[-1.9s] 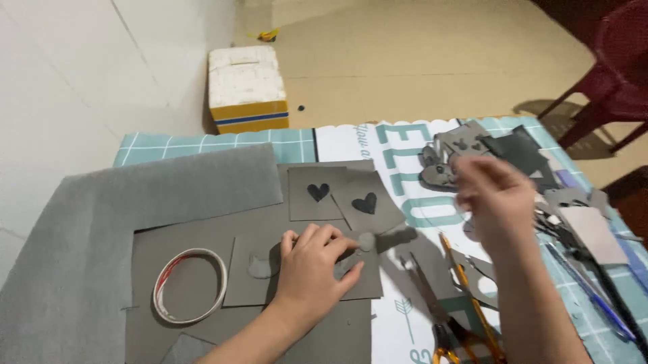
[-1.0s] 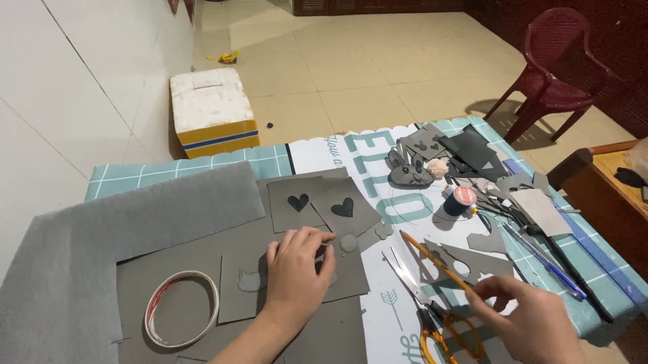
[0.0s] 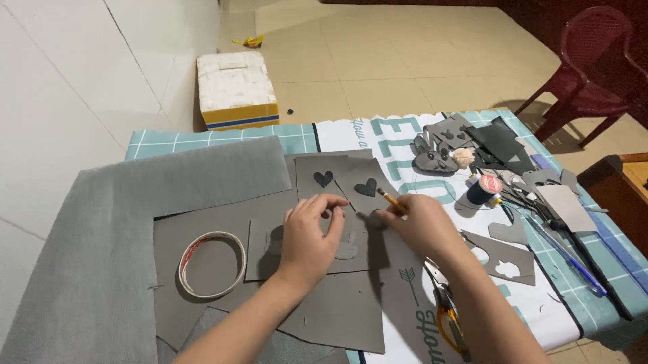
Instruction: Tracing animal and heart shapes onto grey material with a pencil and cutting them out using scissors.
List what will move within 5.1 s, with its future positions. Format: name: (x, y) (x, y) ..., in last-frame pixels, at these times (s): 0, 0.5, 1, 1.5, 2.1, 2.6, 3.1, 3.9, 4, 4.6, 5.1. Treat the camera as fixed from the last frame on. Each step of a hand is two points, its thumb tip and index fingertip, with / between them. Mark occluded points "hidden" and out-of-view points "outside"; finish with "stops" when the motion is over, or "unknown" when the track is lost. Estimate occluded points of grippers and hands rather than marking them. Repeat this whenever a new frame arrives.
orange pencil: (397, 204) (530, 236) (483, 260) (489, 268) (471, 313) (460, 305) (476, 280) (496, 251) stops
small grey round cutout: (371, 220) (371, 220) (359, 287) (358, 291) (355, 294) (354, 283) (353, 270) (372, 216) stops
left hand: (340, 211)/(349, 210) (333, 258)/(337, 260) (356, 299)/(361, 282) (359, 300)/(364, 281) (356, 306)/(355, 286) (355, 307)/(351, 292) (350, 265)/(347, 257) (332, 248)/(342, 242) (333, 248)/(343, 244) stops
right hand: (379, 212)/(391, 220) (487, 182)/(441, 220) (458, 244)/(466, 264) (446, 252)/(472, 265) (391, 277)/(400, 276) (384, 258)/(397, 282) (466, 219)/(458, 202) (376, 210)/(380, 212) (376, 211)/(378, 213) (373, 215)/(375, 216) (432, 227)/(431, 230)

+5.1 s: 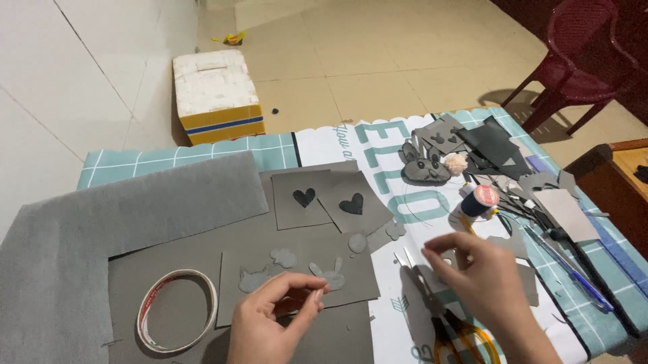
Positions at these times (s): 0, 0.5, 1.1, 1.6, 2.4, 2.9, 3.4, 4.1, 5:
small grey flower-shaped cutout: (395, 231) (395, 231) (395, 231) (395, 231) (395, 231) (395, 231) (395, 231) (398, 231) (371, 290)
left hand: (317, 293)/(328, 287) (316, 296)/(328, 292) (316, 295)/(328, 290) (317, 297)/(329, 290) (315, 293)/(327, 290) (310, 291)/(320, 284) (308, 288)/(318, 287) (307, 285)/(317, 285) (344, 303)/(359, 340)
right hand: (426, 252)/(425, 254) (399, 265)/(399, 264) (397, 261)/(404, 260) (391, 269)/(398, 263) (354, 255)/(356, 252) (369, 258)/(377, 264) (555, 194)/(545, 193) (393, 240)/(404, 234) (372, 329)/(374, 330)

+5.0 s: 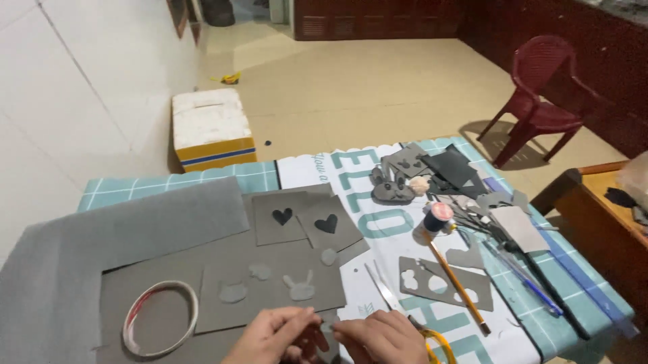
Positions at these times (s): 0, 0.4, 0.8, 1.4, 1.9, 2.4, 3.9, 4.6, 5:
orange pencil: (457, 284) (457, 284) (457, 284) (457, 284) (457, 284) (456, 278) (402, 324) (402, 334) (405, 334)
orange-handled scissors: (404, 315) (404, 315) (399, 320) (420, 325) (416, 313) (407, 306) stops
small grey flower-shaped cutout: (340, 296) (324, 325) (317, 310) (313, 305) (320, 317) (316, 331) (320, 332) stops
left hand: (314, 306)/(328, 340) (316, 321)/(315, 321) (304, 307)/(307, 314) (302, 311)/(294, 315) (310, 320)/(300, 328) (299, 334)/(298, 344) (308, 336)/(310, 334) stops
right hand: (335, 325)/(337, 327) (392, 325)/(397, 318) outside/(435, 358) (443, 355)/(456, 349) (426, 340)/(442, 338) (457, 276)/(467, 268) (323, 303)/(346, 333) (326, 311)/(347, 337) (331, 317)/(344, 346)

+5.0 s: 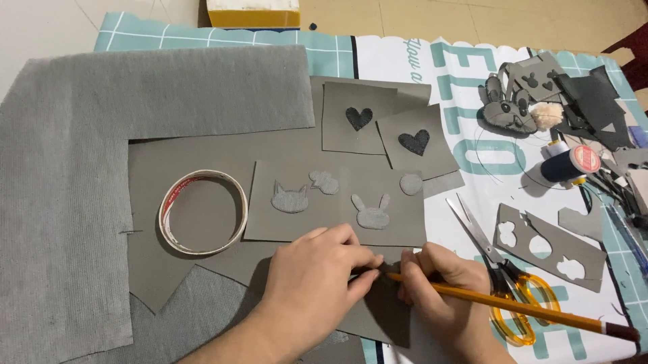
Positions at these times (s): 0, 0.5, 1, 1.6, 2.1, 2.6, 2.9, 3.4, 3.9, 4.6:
orange pencil: (511, 304) (520, 292) (482, 302) (416, 310) outside (647, 263) (609, 285) (494, 324) stops
small grey flower-shaped cutout: (387, 273) (387, 272) (366, 294) (371, 293) (376, 292) (376, 292) (373, 293) (380, 292) stops
left hand: (376, 270)/(373, 269) (378, 269)/(375, 269) (365, 290)/(354, 287) (365, 294)/(358, 283) (365, 290)/(362, 282) (364, 285)/(368, 286) (370, 288)/(364, 283) (362, 287)/(362, 283) stops
right hand: (407, 258)/(419, 294) (416, 250)/(434, 291) (408, 248)/(429, 259) (394, 269)/(388, 272) outside outside (539, 219)/(534, 278) (387, 270)/(409, 282) (397, 270)/(413, 303) (388, 279)/(420, 306)

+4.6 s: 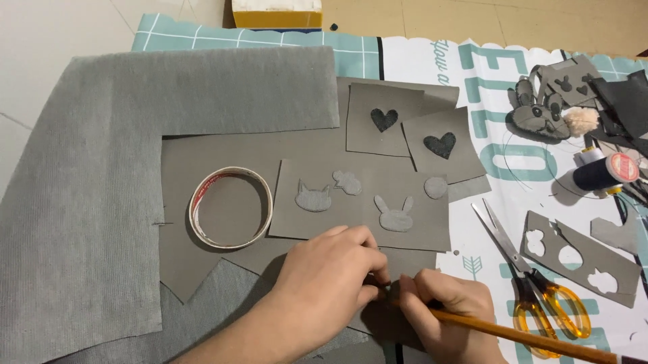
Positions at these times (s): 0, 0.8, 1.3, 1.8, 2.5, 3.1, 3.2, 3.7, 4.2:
orange pencil: (516, 335) (519, 332) (511, 336) (512, 329) (508, 334) outside outside outside hidden
small grey flower-shaped cutout: (393, 294) (393, 296) (392, 295) (392, 296) (391, 292) (391, 302) (394, 303) (417, 269) (404, 248)
left hand: (375, 293)/(380, 287) (376, 296)/(379, 290) (372, 295)/(377, 291) (371, 296)/(377, 292) (373, 298)/(378, 294) (382, 299)/(380, 286) (380, 296)/(379, 284) (404, 270)/(416, 265) (393, 253)/(398, 248)
right hand: (404, 285)/(436, 314) (418, 288)/(432, 309) (405, 279)/(432, 310) (414, 300)/(433, 316) (404, 280)/(435, 312) (571, 246)/(594, 265) (614, 240)/(632, 244) outside (564, 254)/(570, 225)

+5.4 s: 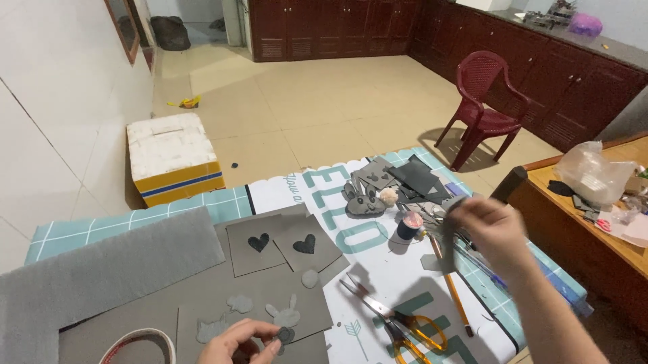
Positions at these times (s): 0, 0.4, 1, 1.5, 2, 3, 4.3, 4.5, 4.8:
orange-handled scissors: (391, 317) (391, 317) (398, 320) (425, 307) outside outside outside outside outside
small grey flower-shaped cutout: (285, 335) (288, 339) (264, 318) (273, 318) (285, 336) (285, 344) (287, 349) stops
left hand: (278, 343)/(284, 334) (280, 344)/(286, 338) (256, 324)/(263, 321) (266, 327)/(269, 327) (280, 341)/(277, 345) (282, 344)/(282, 352) (285, 349)/(287, 351) (286, 352)/(284, 355) (284, 347)/(285, 353)
right hand: (458, 217)/(451, 213) (476, 214)/(488, 210) (416, 353)/(431, 344) (446, 339)/(444, 319) outside/(324, 361) outside outside outside outside

